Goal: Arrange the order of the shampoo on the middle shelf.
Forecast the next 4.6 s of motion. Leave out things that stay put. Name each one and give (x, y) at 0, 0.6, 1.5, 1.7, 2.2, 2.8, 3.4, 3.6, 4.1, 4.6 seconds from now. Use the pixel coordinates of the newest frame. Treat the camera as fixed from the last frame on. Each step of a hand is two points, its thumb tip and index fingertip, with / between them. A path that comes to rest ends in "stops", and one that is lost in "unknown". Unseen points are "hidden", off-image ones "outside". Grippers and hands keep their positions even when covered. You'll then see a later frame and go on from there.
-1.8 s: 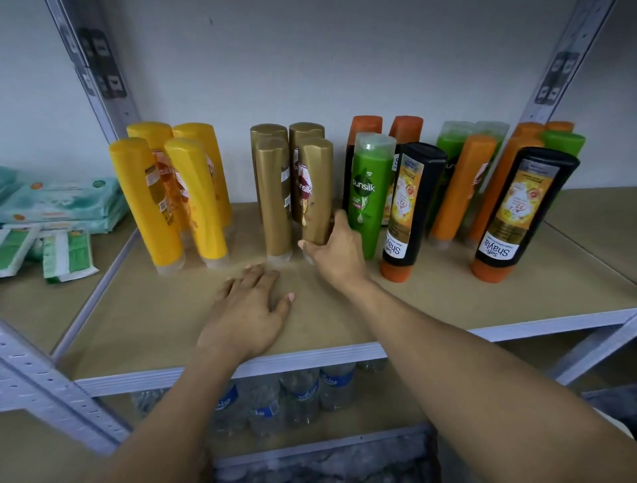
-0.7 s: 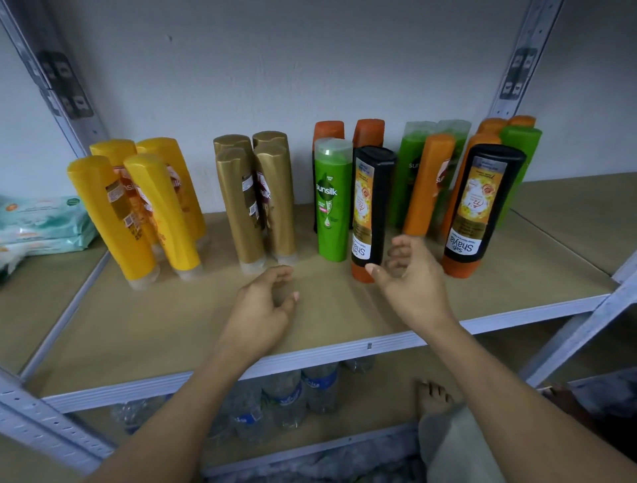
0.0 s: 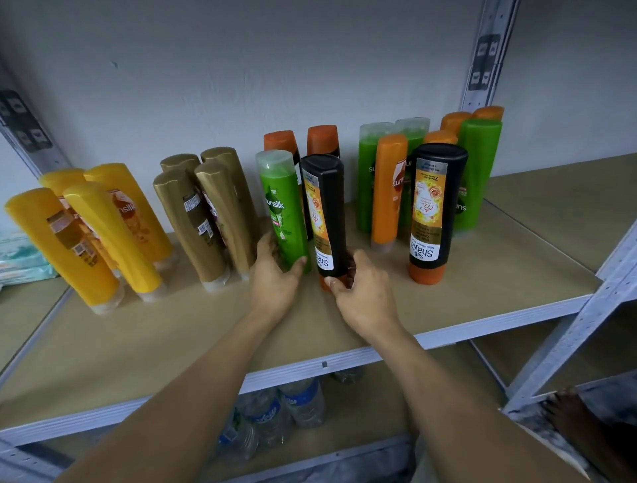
green bottle with clear cap: (284, 209) (245, 242) (176, 258) stops
black Shayla bottle with orange cap: (325, 219) (331, 218) (331, 221) (330, 221) (327, 218) (291, 218) (274, 223) (274, 222) (276, 221) (282, 219)
black Shayla bottle with orange cap: (434, 213) (434, 213) (434, 213) (434, 213) (433, 208) (394, 207) (331, 188) (334, 188) (331, 190) (335, 193)
left hand: (304, 261)/(276, 233) (278, 289)/(251, 257) (214, 303)/(165, 277) (237, 307)/(206, 290) (360, 271)/(325, 242) (331, 263)/(308, 253) (317, 262)/(281, 242) (317, 263)/(278, 243) (318, 260)/(276, 240) (319, 261)/(285, 239)
right hand: (328, 279)/(340, 254) (332, 277)/(345, 251) (329, 282)/(344, 252) (329, 285)/(344, 251) (423, 258)/(442, 245) (383, 260)/(405, 226) (332, 235)/(354, 205) (331, 234)/(354, 205) (328, 242)/(350, 212) (374, 282)/(390, 260)

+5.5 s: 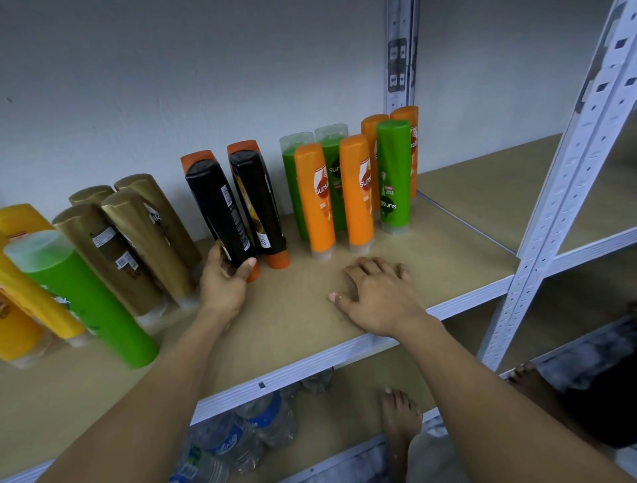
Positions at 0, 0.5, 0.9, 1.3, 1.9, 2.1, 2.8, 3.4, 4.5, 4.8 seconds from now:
green Sunsilk conditioner bottle: (394, 176) (394, 176) (394, 176) (393, 171) (442, 195) (409, 217) (226, 252) (164, 270) (170, 275) (170, 275)
left hand: (252, 261)/(230, 238) (279, 278)/(270, 266) (331, 287)/(322, 270) (331, 288)/(327, 279) (333, 286)/(324, 275) (340, 279)/(327, 260) (245, 289)/(216, 257) (202, 303)/(151, 289) (330, 257)/(306, 234) (331, 241)/(314, 229)
right hand: (332, 290)/(347, 269) (351, 276)/(357, 270) (393, 238)/(405, 219) (381, 214)/(399, 195) (422, 245)/(442, 227) (390, 271)/(409, 250) (291, 319)/(306, 278) (290, 316)/(303, 284) (357, 249)/(377, 219) (342, 235)/(371, 204)

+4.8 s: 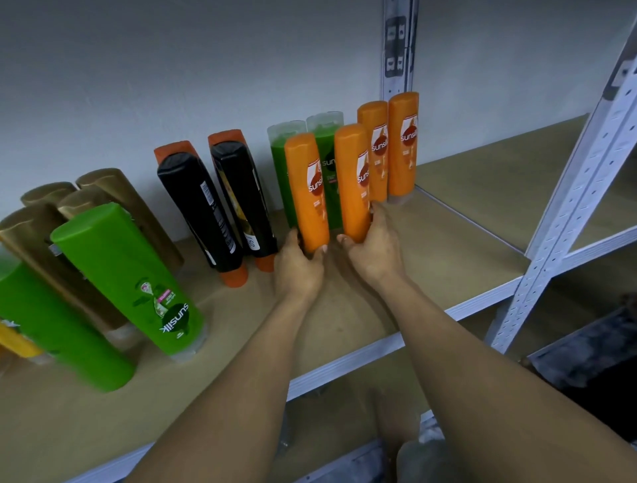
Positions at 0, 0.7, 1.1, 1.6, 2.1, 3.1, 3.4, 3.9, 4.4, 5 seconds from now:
green bottle with clear cap: (55, 327) (55, 327) (55, 327) (55, 327) (55, 327) (55, 327) (55, 327) (55, 327) (53, 305) (60, 308)
green Sunsilk conditioner bottle: (133, 282) (133, 282) (133, 282) (133, 282) (133, 282) (133, 282) (133, 282) (133, 282) (145, 277) (231, 238)
orange Sunsilk bottle: (353, 183) (427, 158) stops
orange Sunsilk bottle: (308, 194) (309, 194) (308, 195) (310, 195) (384, 169) stops
left hand: (326, 241)/(306, 228) (325, 246)/(306, 234) (327, 246)/(306, 234) (335, 240)/(314, 231) (403, 217)/(379, 211) (373, 298)/(358, 270) (287, 386)/(285, 353) (95, 374)/(56, 375) (119, 356)/(79, 328) (133, 359)/(89, 327)
right hand: (337, 235)/(368, 201) (410, 205)/(427, 182) (410, 201)/(424, 178) (418, 247)/(428, 229) (421, 246)/(430, 231) (420, 251)/(427, 240) (315, 311)/(324, 279) (194, 357)/(211, 301) (163, 346)/(182, 300) (228, 302)/(249, 273)

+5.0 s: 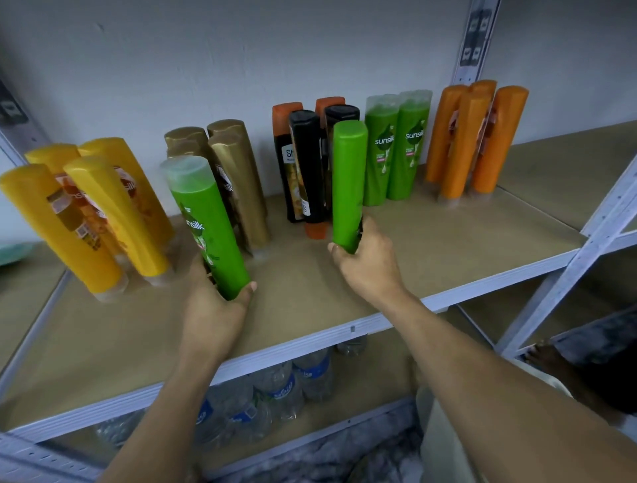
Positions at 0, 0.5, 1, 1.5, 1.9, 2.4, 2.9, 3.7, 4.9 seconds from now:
green bottle with clear cap: (208, 228) (220, 223) (223, 221) (278, 226) (412, 175) (396, 163) (392, 185) stops
green Sunsilk conditioner bottle: (348, 186) (438, 160) (431, 156) stops
left hand: (255, 281)/(219, 251) (262, 279)/(231, 250) (267, 272)/(230, 248) (309, 281)/(283, 256) (421, 230)/(399, 202) (408, 210)/(385, 186) (423, 247)/(401, 215) (272, 302)/(261, 287) (97, 275)/(70, 265)
right hand: (332, 244)/(348, 222) (411, 210)/(429, 189) (411, 207)/(430, 187) (433, 241)/(448, 232) (438, 243)/(447, 236) (437, 240)/(444, 232) (433, 242)/(440, 231) (303, 281)/(307, 249) (215, 293)/(214, 265)

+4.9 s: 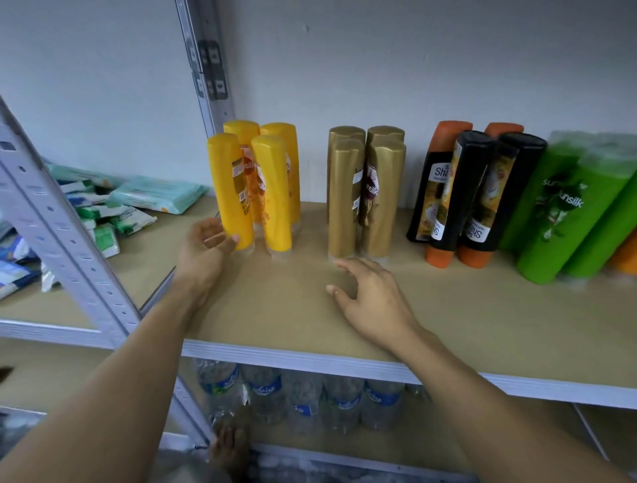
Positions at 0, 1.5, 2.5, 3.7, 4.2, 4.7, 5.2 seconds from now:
left hand: (239, 236)/(222, 221) (256, 233)/(236, 206) (253, 231)/(231, 212) (252, 220)/(223, 202) (251, 222)/(222, 204) (272, 223)/(269, 215) (360, 245)/(329, 220)
right hand: (330, 286)/(334, 259) (267, 238)/(287, 218) (270, 233)/(297, 218) (268, 232)/(290, 212) (267, 233)/(292, 214) (346, 262)/(343, 258) (366, 250)/(400, 226)

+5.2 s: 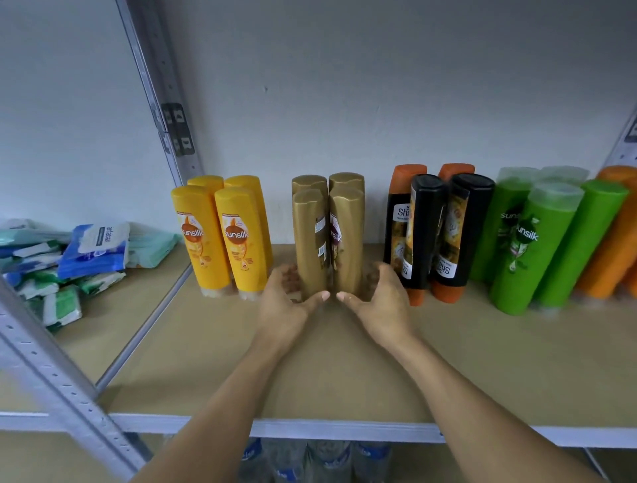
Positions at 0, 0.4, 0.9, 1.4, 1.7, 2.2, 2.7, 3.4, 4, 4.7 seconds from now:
left hand: (330, 292)/(299, 267) (324, 306)/(309, 265) (318, 302)/(304, 266) (334, 292)/(298, 264) (336, 290)/(294, 267) (321, 294)/(299, 268) (321, 289)/(299, 266) (321, 291)/(294, 263) (401, 310)/(385, 284) (424, 295)/(406, 269)
right hand: (338, 295)/(371, 266) (332, 295)/(360, 268) (336, 293)/(359, 270) (349, 292)/(359, 268) (350, 292)/(357, 266) (343, 289)/(364, 266) (344, 285)/(359, 263) (344, 287)/(373, 258) (465, 285)/(474, 274) (451, 286)/(463, 265)

